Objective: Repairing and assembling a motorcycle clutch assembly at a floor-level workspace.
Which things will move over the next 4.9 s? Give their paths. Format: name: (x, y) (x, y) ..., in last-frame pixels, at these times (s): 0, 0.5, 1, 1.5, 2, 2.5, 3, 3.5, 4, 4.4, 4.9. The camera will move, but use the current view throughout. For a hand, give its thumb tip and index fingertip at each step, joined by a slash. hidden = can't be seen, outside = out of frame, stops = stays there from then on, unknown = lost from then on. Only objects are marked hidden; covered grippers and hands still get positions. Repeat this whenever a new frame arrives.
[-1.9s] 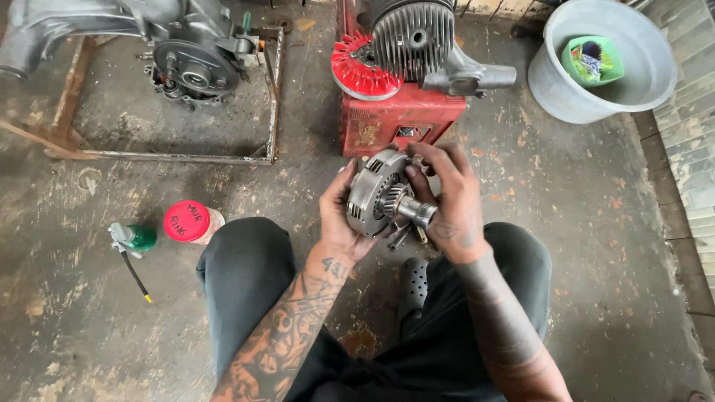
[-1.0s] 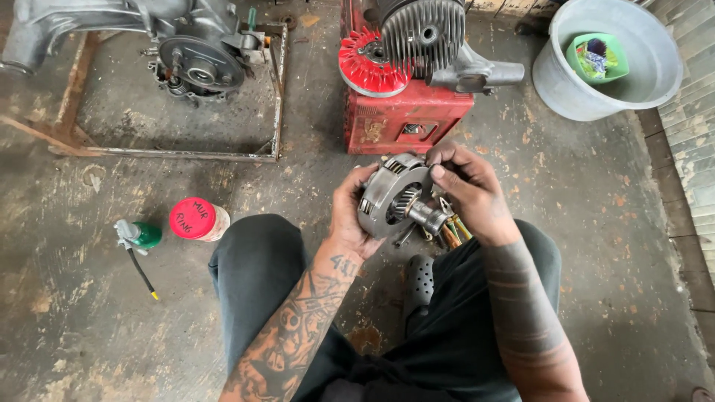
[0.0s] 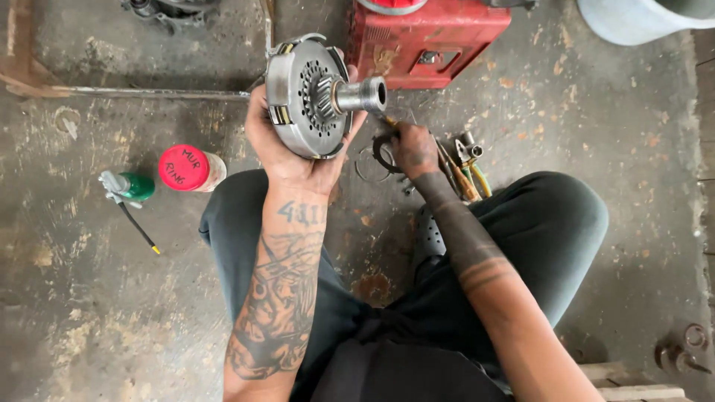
metal clutch basket with shaft: (308, 98) (299, 100) (291, 91) (359, 107) (379, 124) (392, 128) (356, 98) (290, 85) (286, 88) (285, 84) (292, 87)
dark clutch friction plate: (389, 153) (382, 158) (372, 170) (372, 170) (372, 170) (372, 170) (372, 170) (372, 170) hidden hidden hidden
perforated steel clutch plate: (317, 98) (300, 91) (289, 79) (356, 107) (397, 140) (424, 155) (451, 99) (386, 127) (369, 165) stops
dark clutch friction plate: hidden hidden hidden hidden hidden hidden (369, 100) (297, 84) (293, 84) (291, 82) (298, 85)
clutch hub with gear: (325, 97) (316, 99) (307, 90) (376, 114) (395, 137) (402, 146) (365, 100) (300, 82) (298, 87) (298, 84) (306, 87)
left hand: (270, 89)/(313, 50) (264, 88)/(301, 61) (255, 80)/(292, 51) (331, 78)/(351, 79) (358, 88)/(368, 88) (369, 95)/(382, 96) (330, 70)/(354, 68) (251, 80)/(287, 45) (246, 83)/(285, 50) (247, 81)/(281, 43) (257, 81)/(296, 50)
right hand: (399, 140)/(397, 131) (389, 150)/(390, 145) (382, 126)/(386, 125) (423, 70)/(413, 48) (416, 107)/(421, 74) (437, 127)/(457, 114) (488, 67)/(482, 64) (396, 116)/(397, 107) (390, 161)/(387, 158) (386, 162)/(383, 158) (392, 127)/(390, 118)

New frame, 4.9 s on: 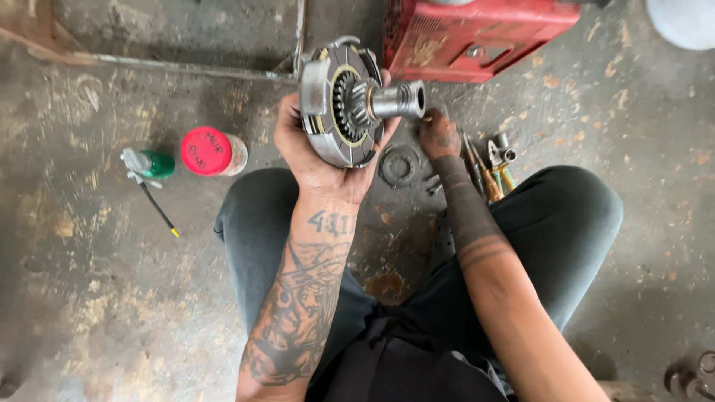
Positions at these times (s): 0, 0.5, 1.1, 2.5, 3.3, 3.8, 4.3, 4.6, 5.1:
metal clutch basket with shaft: (341, 103) (410, 133) (446, 153) (354, 113) (382, 123) (439, 152) (442, 155) (442, 147) (379, 103)
dark clutch friction plate: (351, 105) (425, 152) (485, 203) (405, 174) (399, 175) stops
toothed steel clutch plate: hidden hidden hidden (347, 108) (387, 145) (510, 248) (534, 235) (592, 272) (554, 140)
clutch hub with gear: (357, 104) (421, 141) (452, 166) (369, 115) (396, 128) (450, 167) (450, 167) (447, 152) (389, 101)
left hand: (304, 95)/(350, 59) (381, 101)/(404, 104) (424, 118)/(438, 120) (320, 99)/(360, 70) (353, 89)/(375, 95) (414, 109)/(425, 114) (423, 115)/(432, 116) (422, 113)/(438, 114) (342, 96)/(374, 71)
right hand: (426, 126)/(425, 116) (488, 126)/(485, 83) (520, 170)/(529, 153) (416, 159)/(418, 151) (414, 107)/(418, 90) (495, 145)/(506, 106) (494, 160)/(515, 129) (510, 175)/(533, 165) (536, 72)/(537, 56)

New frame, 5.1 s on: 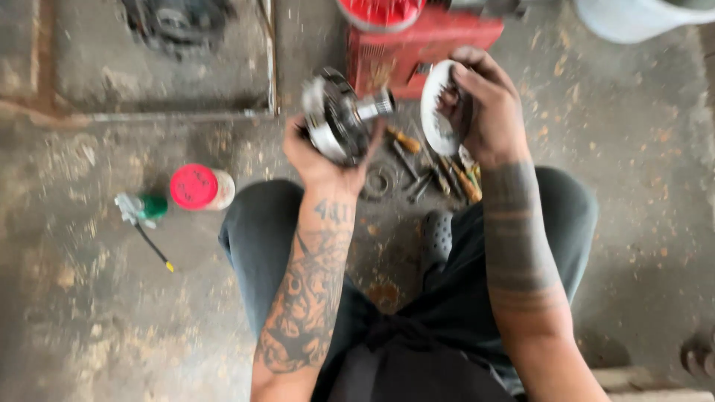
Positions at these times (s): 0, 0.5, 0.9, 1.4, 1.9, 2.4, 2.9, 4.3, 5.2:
metal clutch basket with shaft: (337, 117) (301, 120) (305, 119) (306, 117) (350, 118) (385, 140) (383, 145) (312, 114) (326, 115)
toothed steel clutch plate: (445, 108) (385, 175) (377, 180) (378, 186) (378, 186) (378, 186) (378, 186) (378, 186) hidden
dark clutch friction plate: hidden (307, 121) (312, 121) (313, 118) (352, 123) (389, 147) (392, 156) (385, 178) (379, 179)
clutch hub with gear: (345, 115) (311, 116) (315, 115) (316, 113) (358, 125) (394, 150) (394, 158) (323, 112) (336, 118)
left hand: (304, 115)/(329, 93) (270, 119)/(292, 96) (275, 118)/(297, 96) (276, 113)/(298, 93) (322, 93)/(344, 95) (366, 98)/(375, 106) (369, 101)/(390, 102) (280, 104)/(303, 93) (297, 86)/(317, 88)
right hand: (458, 74)/(455, 61) (402, 159)/(400, 152) (391, 173)/(392, 172) (397, 155)/(395, 148) (445, 67)/(432, 53) (422, 115)/(421, 86) (426, 138)/(434, 122) (395, 160)/(394, 158) (379, 94)/(370, 83)

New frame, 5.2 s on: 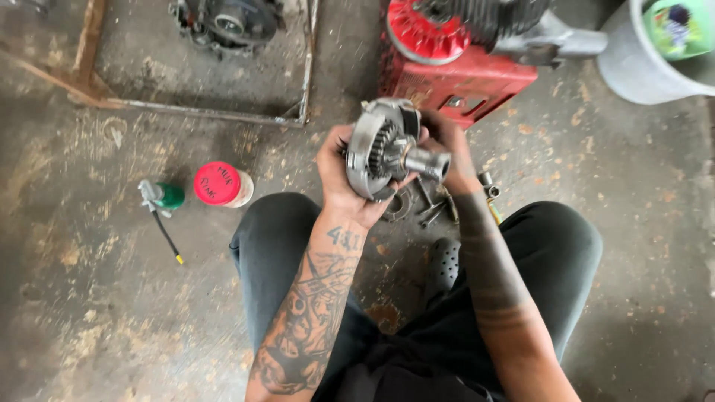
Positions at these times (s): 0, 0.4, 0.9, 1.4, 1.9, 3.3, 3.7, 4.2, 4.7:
metal clutch basket with shaft: (382, 150) (419, 176) (422, 177) (421, 192) (402, 163) (381, 158) (365, 180) (324, 182) (291, 187)
clutch hub with gear: (392, 154) (429, 185) (435, 190) (432, 180) (429, 172) (547, 128) (533, 133) (417, 184) (394, 192)
left hand: (359, 119)/(377, 123) (407, 131)/(419, 135) (401, 141)/(444, 118) (411, 169)/(446, 137) (369, 141)/(403, 108) (347, 121)/(384, 131) (338, 166)/(365, 156) (290, 163)/(318, 149) (259, 169)/(281, 163)
right hand: (416, 126)/(408, 114) (496, 152)/(480, 138) (490, 175)/(483, 165) (436, 200)/(417, 190) (418, 197)/(426, 153) (564, 138)/(568, 125) (529, 154)/(548, 133) (418, 192)/(426, 175) (400, 198)/(405, 187)

